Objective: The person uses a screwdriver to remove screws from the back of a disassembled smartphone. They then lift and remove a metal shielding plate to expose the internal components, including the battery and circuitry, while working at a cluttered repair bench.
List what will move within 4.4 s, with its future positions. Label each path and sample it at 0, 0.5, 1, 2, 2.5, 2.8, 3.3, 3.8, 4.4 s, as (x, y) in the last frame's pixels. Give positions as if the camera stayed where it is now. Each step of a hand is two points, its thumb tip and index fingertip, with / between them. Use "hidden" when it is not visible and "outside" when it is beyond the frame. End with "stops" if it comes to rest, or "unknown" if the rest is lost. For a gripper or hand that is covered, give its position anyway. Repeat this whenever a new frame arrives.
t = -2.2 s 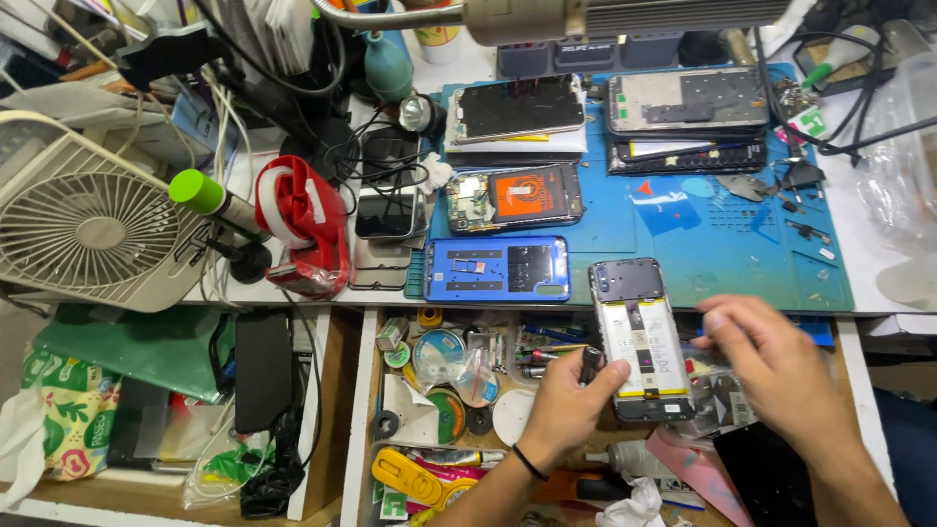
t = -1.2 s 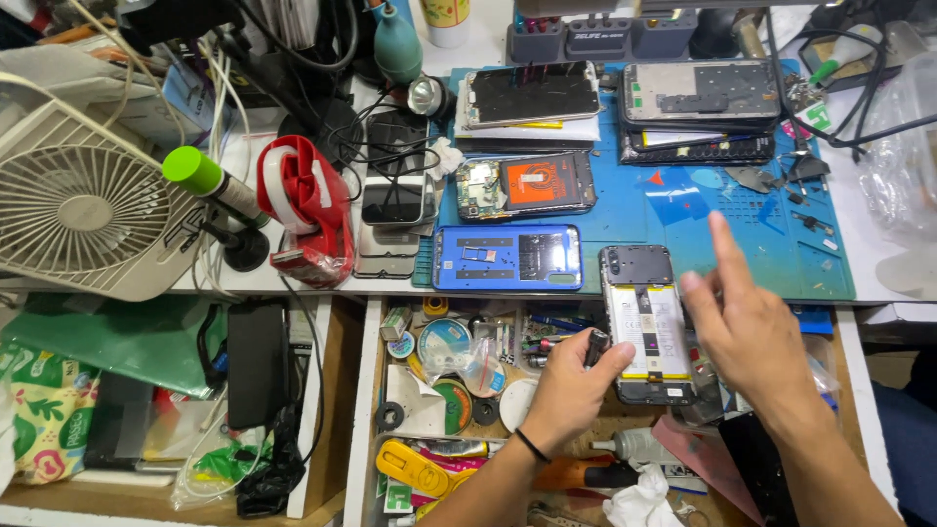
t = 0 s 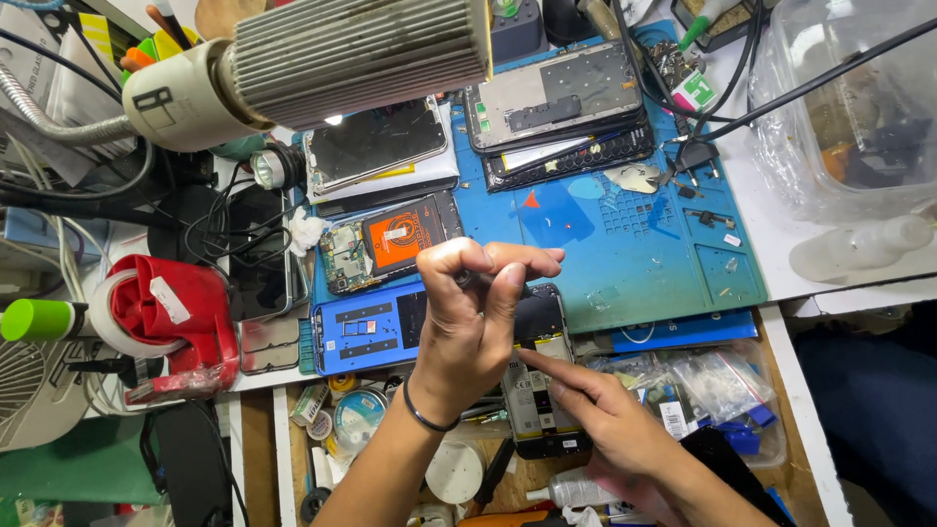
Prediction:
silver precision screwdriver: (477, 280) (499, 280) (526, 283) (548, 276) (517, 271) (517, 278) (467, 256) (429, 300) (430, 298)
left hand: (514, 277)/(487, 275) (528, 288)/(500, 270) (545, 286)/(538, 268) (584, 283)/(550, 239) (532, 281)/(545, 225) (534, 287)/(542, 237) (490, 266)/(480, 199) (456, 296)/(439, 287) (455, 296)/(437, 289)
right hand: (551, 384)/(520, 354) (553, 389)/(527, 354) (552, 385)/(526, 353) (552, 382)/(521, 345) (555, 382)/(533, 325) (555, 383)/(535, 326) (556, 384)/(521, 351) (555, 384)/(525, 356) (557, 384)/(529, 355)

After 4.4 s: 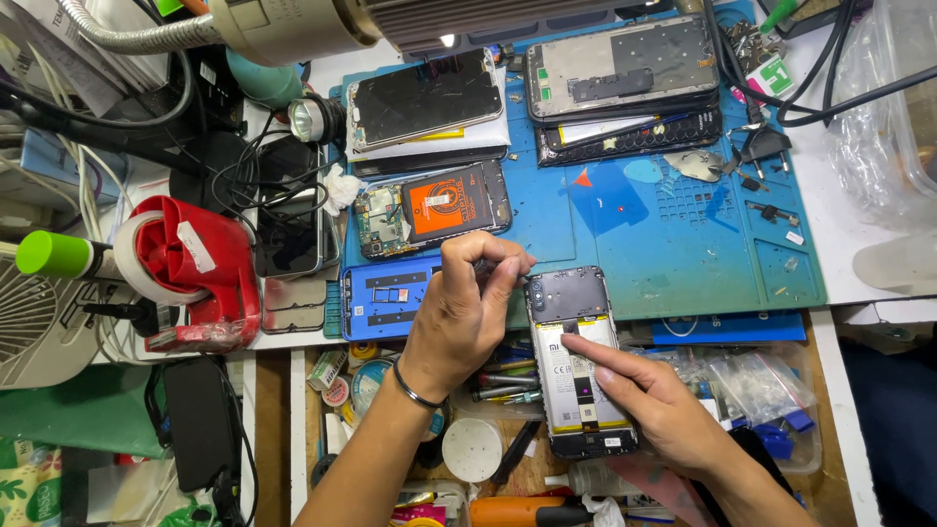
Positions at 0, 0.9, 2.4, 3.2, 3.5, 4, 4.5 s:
silver precision screwdriver: (486, 268) (542, 367) (550, 296) (574, 309) (586, 300) (601, 302) (609, 291)
dark metal shielding plate: (567, 296) (567, 294) (584, 293) (593, 289) (600, 287) hidden hidden
left hand: (513, 268)/(496, 258) (538, 347)/(517, 338) (571, 298)/(567, 279) (595, 323)/(556, 300) (583, 317)/(557, 300) (579, 313)/(568, 297) (571, 308)/(575, 288)
right hand: (597, 371)/(565, 340) (588, 367)/(589, 391) (592, 371)/(562, 384) stops

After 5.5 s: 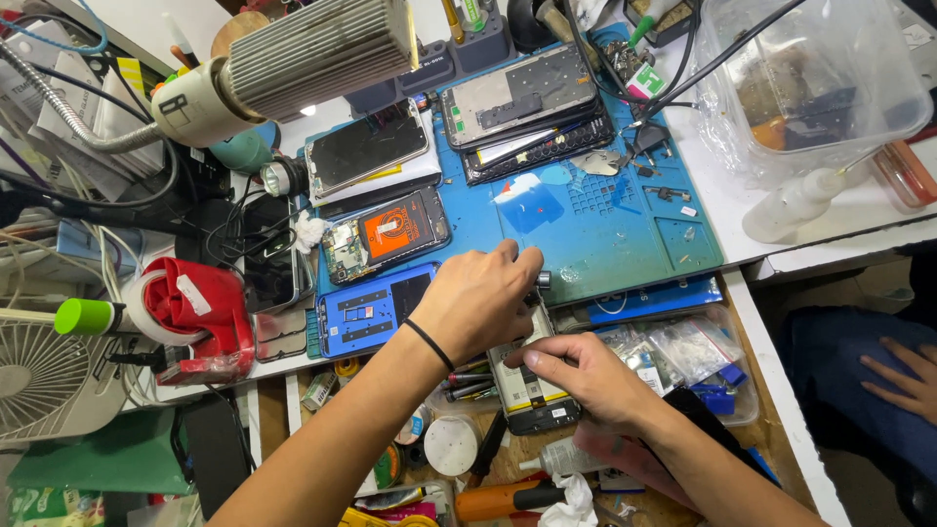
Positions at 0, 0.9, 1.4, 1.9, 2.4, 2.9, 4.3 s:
silver precision screwdriver: (540, 280) (532, 254) (528, 250) (521, 223) (526, 224) (538, 221) (582, 232)
dark metal shielding plate: hidden (519, 281) (513, 276) (502, 247) (507, 245) (523, 235) (520, 231)
left hand: (514, 311)/(516, 281) (508, 298)/(514, 266) (500, 295)/(510, 258) (493, 271)/(489, 226) (491, 268)/(492, 230) (505, 240)/(512, 211) (517, 231)/(500, 209)

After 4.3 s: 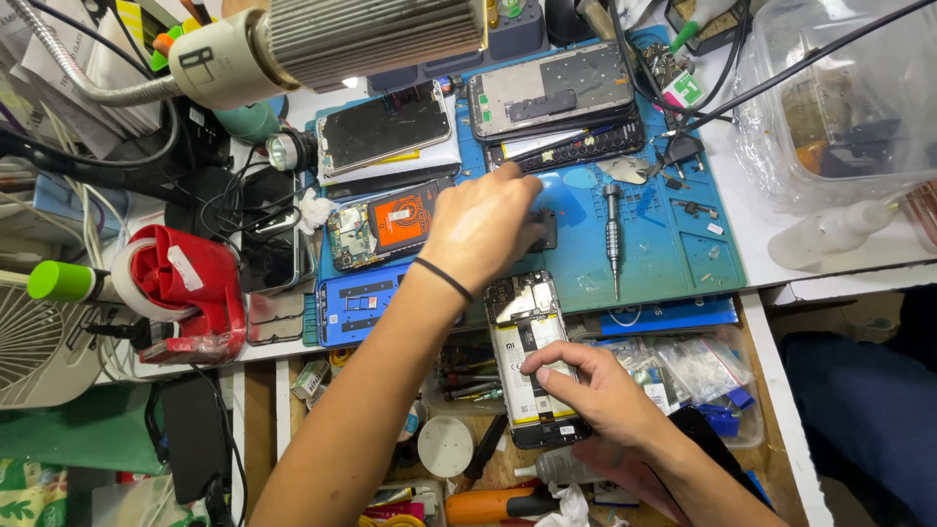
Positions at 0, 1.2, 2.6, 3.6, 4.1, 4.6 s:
dark metal shielding plate: (540, 231) (514, 214) (350, 268) (366, 274) (418, 226) (526, 225)
left hand: (538, 231)/(522, 207) (503, 215)/(495, 218) (335, 284)/(337, 276) (342, 284)/(352, 285) (391, 241)/(399, 237) (503, 210)/(488, 212)

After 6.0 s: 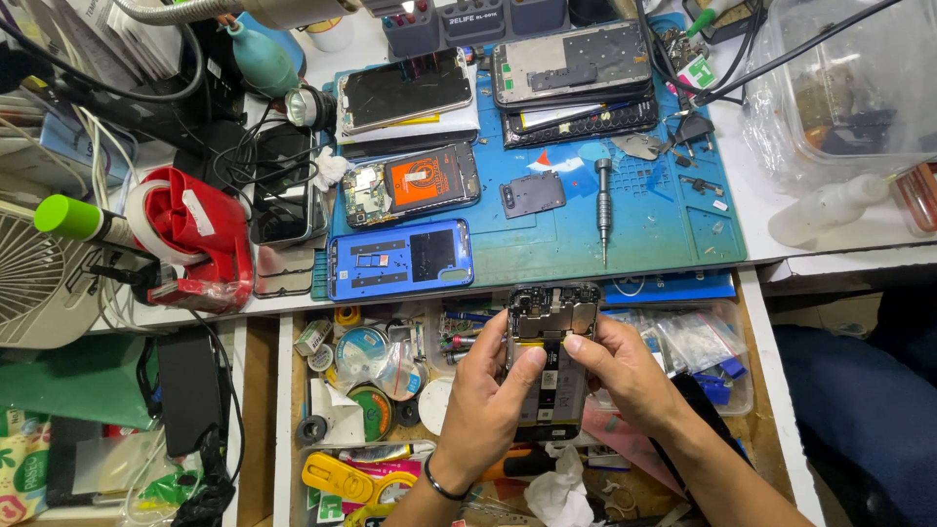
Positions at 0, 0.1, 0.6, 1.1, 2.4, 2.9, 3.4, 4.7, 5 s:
disassembled smartphone with white battery: (550, 363) (550, 363) (557, 352) (558, 352) (563, 369) stops
left hand: (540, 349)/(541, 318) (538, 347)/(540, 315) (580, 422)/(544, 440) (593, 411)/(575, 422) (558, 341)/(541, 299) (562, 345)/(538, 303) (569, 339)/(555, 308) (566, 335)/(560, 303) (562, 333)/(552, 294)
right hand: (569, 339)/(550, 340) (561, 352)/(541, 327) (558, 348)/(542, 320) (559, 359)/(535, 325) (571, 349)/(555, 323) (573, 352)/(555, 330) (577, 345)/(551, 327) (575, 338)/(548, 322) (572, 336)/(545, 320)

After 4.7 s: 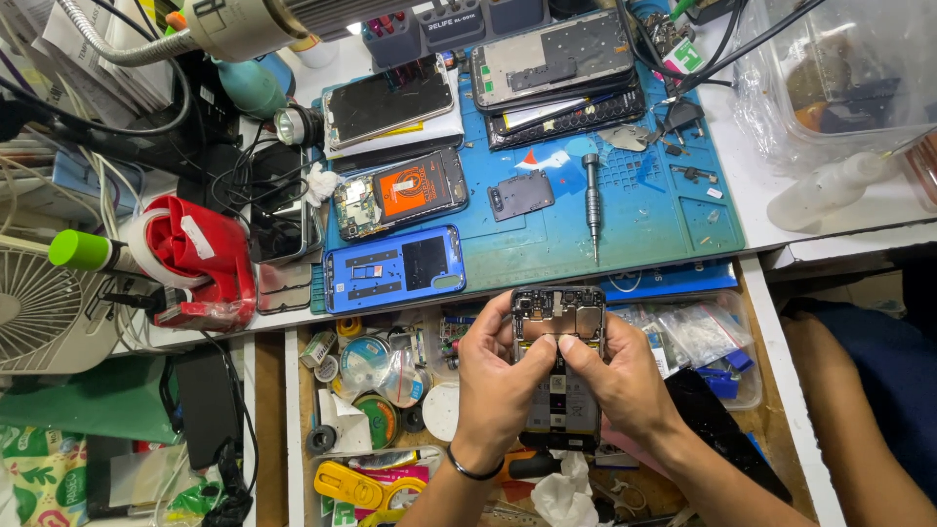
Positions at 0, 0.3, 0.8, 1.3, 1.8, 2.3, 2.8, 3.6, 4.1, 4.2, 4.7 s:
left hand: (552, 336)/(545, 304) (549, 334)/(538, 295) (548, 340)/(521, 269) (548, 338)/(513, 266) (544, 334)/(510, 267) (548, 337)/(509, 271) (550, 337)/(509, 271) (547, 338)/(513, 276) (557, 344)/(559, 331) (556, 344)/(557, 334) (544, 341)/(552, 338)

